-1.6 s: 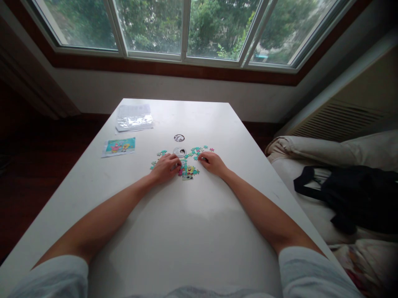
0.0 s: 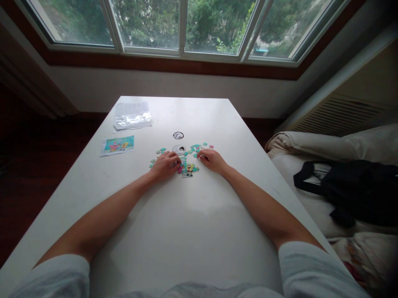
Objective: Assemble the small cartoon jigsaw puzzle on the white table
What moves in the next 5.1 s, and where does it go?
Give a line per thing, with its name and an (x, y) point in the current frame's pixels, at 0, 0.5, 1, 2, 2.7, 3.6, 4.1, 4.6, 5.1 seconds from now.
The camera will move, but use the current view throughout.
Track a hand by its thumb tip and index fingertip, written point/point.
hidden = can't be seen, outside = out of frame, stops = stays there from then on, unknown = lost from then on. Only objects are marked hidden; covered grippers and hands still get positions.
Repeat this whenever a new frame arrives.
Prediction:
small teal jigsaw piece: hidden hidden hidden (198, 156) (199, 154) (194, 158) (193, 160) stops
left hand: (179, 165)/(181, 165) (179, 165)/(181, 165) (179, 165)/(181, 165) (179, 165)/(181, 165) (179, 165)/(181, 165) (178, 165)/(181, 165) (181, 166)/(182, 165) (183, 173)/(187, 166) (183, 174)/(187, 167)
right hand: (202, 158)/(198, 159) (202, 158)/(198, 159) (202, 158)/(198, 159) (202, 158)/(198, 159) (201, 156)/(199, 157) (196, 159)/(198, 158) (196, 161)/(197, 159) (195, 161)/(192, 160) (194, 161)/(190, 161)

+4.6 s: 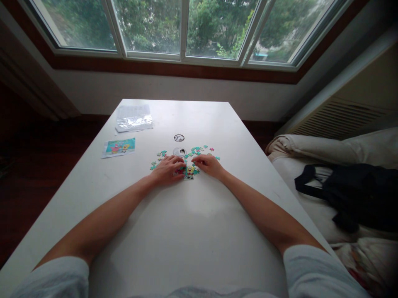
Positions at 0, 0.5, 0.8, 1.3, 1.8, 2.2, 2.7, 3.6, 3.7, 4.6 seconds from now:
left hand: (183, 176)/(187, 168) (184, 177)/(188, 169) (183, 177)/(187, 169) (182, 168)/(184, 165) (159, 153)/(161, 153) (167, 157)/(168, 157) (169, 158)/(170, 157) (172, 161)/(173, 160) stops

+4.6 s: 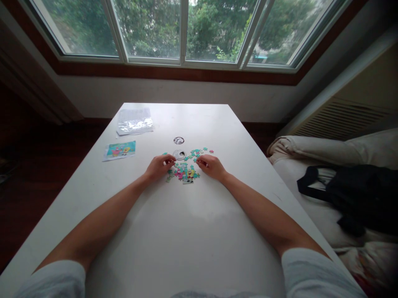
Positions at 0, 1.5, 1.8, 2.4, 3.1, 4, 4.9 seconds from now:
small teal jigsaw piece: (171, 162) (175, 164) (176, 163) (176, 165) (178, 167) hidden hidden
left hand: (173, 163)/(175, 162) (175, 165)/(178, 165) (176, 165)/(179, 165) (177, 166)/(178, 167) (178, 167)/(179, 168) (181, 169)/(183, 170) (181, 171)/(183, 171)
right hand: (198, 163)/(197, 165) (193, 170)/(194, 170) (193, 170)/(193, 170) (193, 169)/(193, 170) (193, 169)/(193, 170) (193, 169)/(193, 170) (197, 162)/(196, 161)

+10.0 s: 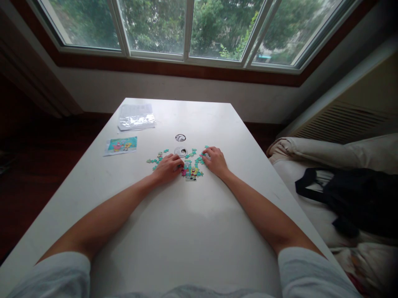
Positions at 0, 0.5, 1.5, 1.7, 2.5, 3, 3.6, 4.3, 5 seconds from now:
right hand: (203, 157)/(203, 154) (202, 157)/(202, 155) (201, 160)/(199, 157) (201, 159)/(199, 157) (201, 159)/(198, 157) (201, 158)/(199, 157) (199, 160)/(196, 158) (198, 160)/(197, 156) (196, 163)/(193, 156)

